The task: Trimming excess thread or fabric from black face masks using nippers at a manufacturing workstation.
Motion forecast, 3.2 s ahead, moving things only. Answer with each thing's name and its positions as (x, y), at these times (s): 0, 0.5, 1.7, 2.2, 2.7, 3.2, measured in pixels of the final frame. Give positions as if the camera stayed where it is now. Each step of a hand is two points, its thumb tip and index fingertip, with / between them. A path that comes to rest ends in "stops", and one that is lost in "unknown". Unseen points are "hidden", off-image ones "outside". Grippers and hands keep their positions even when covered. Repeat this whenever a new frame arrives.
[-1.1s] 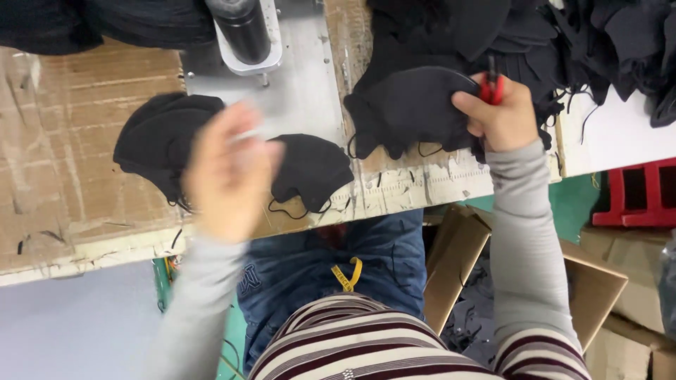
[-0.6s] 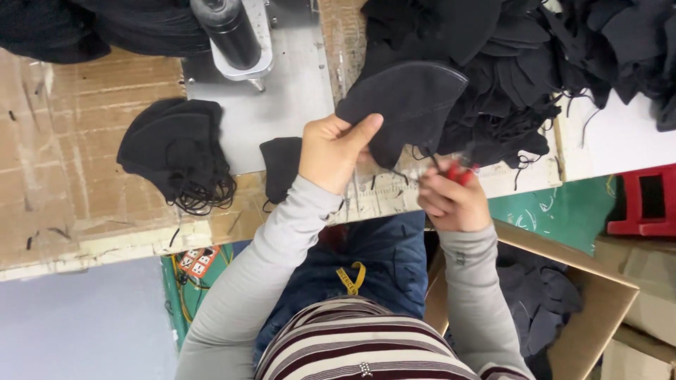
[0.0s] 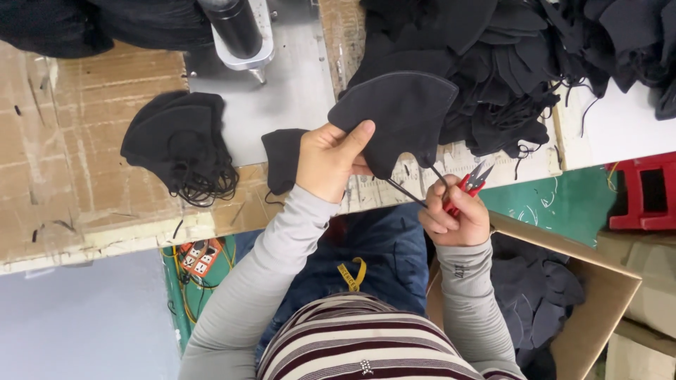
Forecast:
black face mask with white lining: (395, 116) (431, 189) (397, 178) (392, 181) (409, 196) (416, 192)
red-handled thread nippers: (467, 187) (470, 204) (511, 176) (498, 166) (503, 100) (486, 84)
left hand: (367, 124)/(374, 133) (422, 228)/(426, 177) (292, 137)/(328, 132) (299, 143)/(331, 149) (396, 182)/(388, 169) (397, 176)/(395, 173)
right hand: (455, 191)/(445, 187) (435, 203)/(427, 195) (490, 174)/(485, 175) (478, 165)/(473, 166) (474, 114)/(463, 120) (459, 95)/(451, 101)

